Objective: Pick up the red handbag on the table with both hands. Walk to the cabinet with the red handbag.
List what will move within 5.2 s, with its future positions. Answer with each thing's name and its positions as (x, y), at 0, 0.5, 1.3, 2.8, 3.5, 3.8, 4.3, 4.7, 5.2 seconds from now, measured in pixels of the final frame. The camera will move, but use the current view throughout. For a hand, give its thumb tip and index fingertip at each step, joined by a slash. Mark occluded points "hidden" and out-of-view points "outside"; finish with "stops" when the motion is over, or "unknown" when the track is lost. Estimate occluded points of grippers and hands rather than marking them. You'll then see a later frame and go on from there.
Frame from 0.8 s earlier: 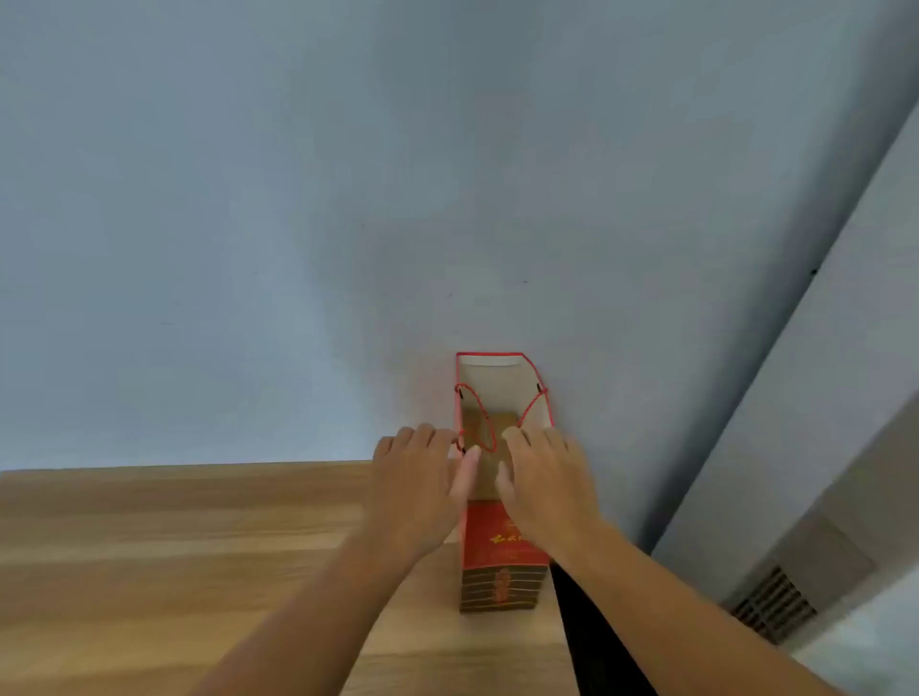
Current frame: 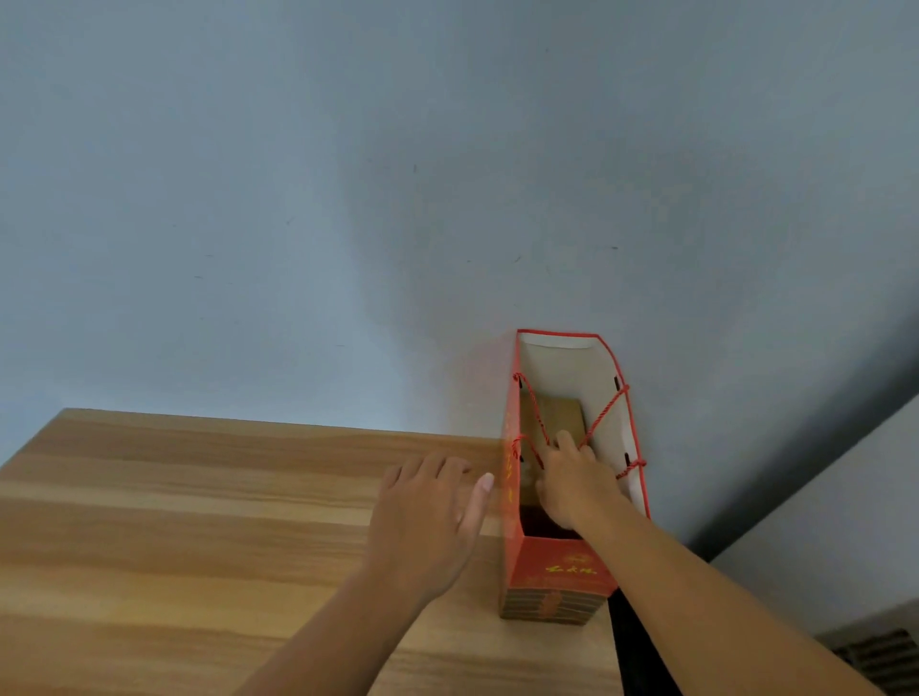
red paper gift bag with rope handles: (564, 495) (558, 501) (522, 576) (395, 636) outside hidden hidden hidden hidden
left hand: (487, 475)/(475, 467) (571, 448)/(534, 424) (592, 431)/(544, 383) (279, 517)/(312, 490) unknown
right hand: (543, 482)/(544, 453) (564, 371)/(561, 361) (556, 383)/(564, 387) (412, 473)/(439, 485) unknown

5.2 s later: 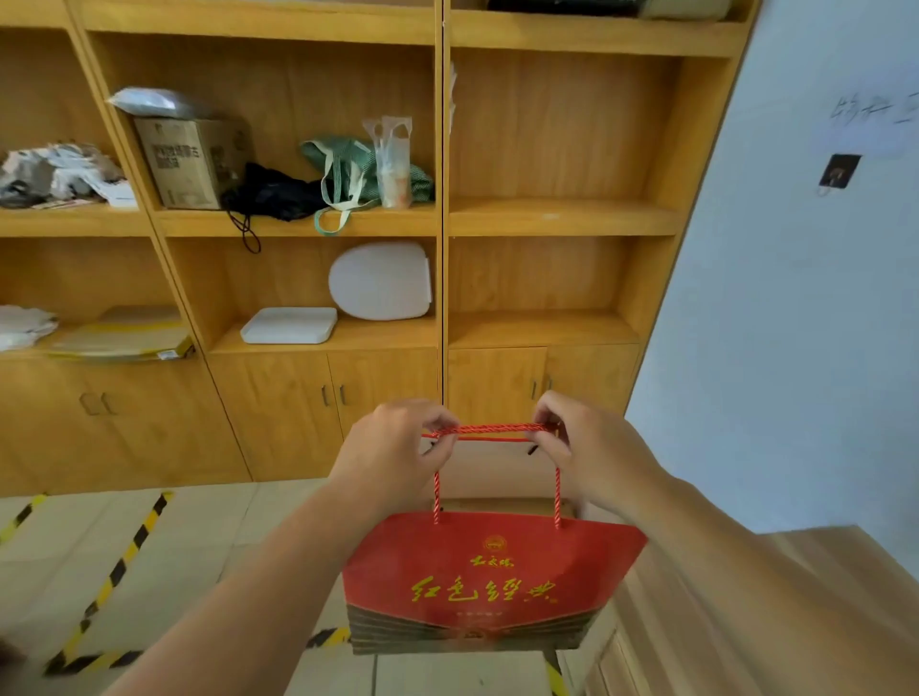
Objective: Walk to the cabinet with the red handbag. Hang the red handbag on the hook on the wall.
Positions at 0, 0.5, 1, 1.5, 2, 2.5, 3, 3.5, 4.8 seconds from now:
red paper gift bag with rope handles: (485, 560) (475, 375) (458, 312) (494, 296) (545, 288) (576, 287) (599, 272) (663, 241) (748, 247)
left hand: (450, 433)/(456, 426) (448, 311)/(451, 308) (446, 269)/(448, 269) (490, 260)/(493, 257) (556, 251)/(559, 253) (602, 251)/(603, 249) (643, 211)/(644, 211) (706, 174)/(707, 174) (793, 179)/(792, 182)
right hand: (527, 431)/(537, 432) (493, 308)/(502, 309) (482, 270)/(489, 269) (522, 260)/(528, 261) (587, 259)/(594, 263) (627, 257)/(630, 259) (670, 221)/(672, 226) (738, 180)/(741, 182) (834, 187)/(831, 187)

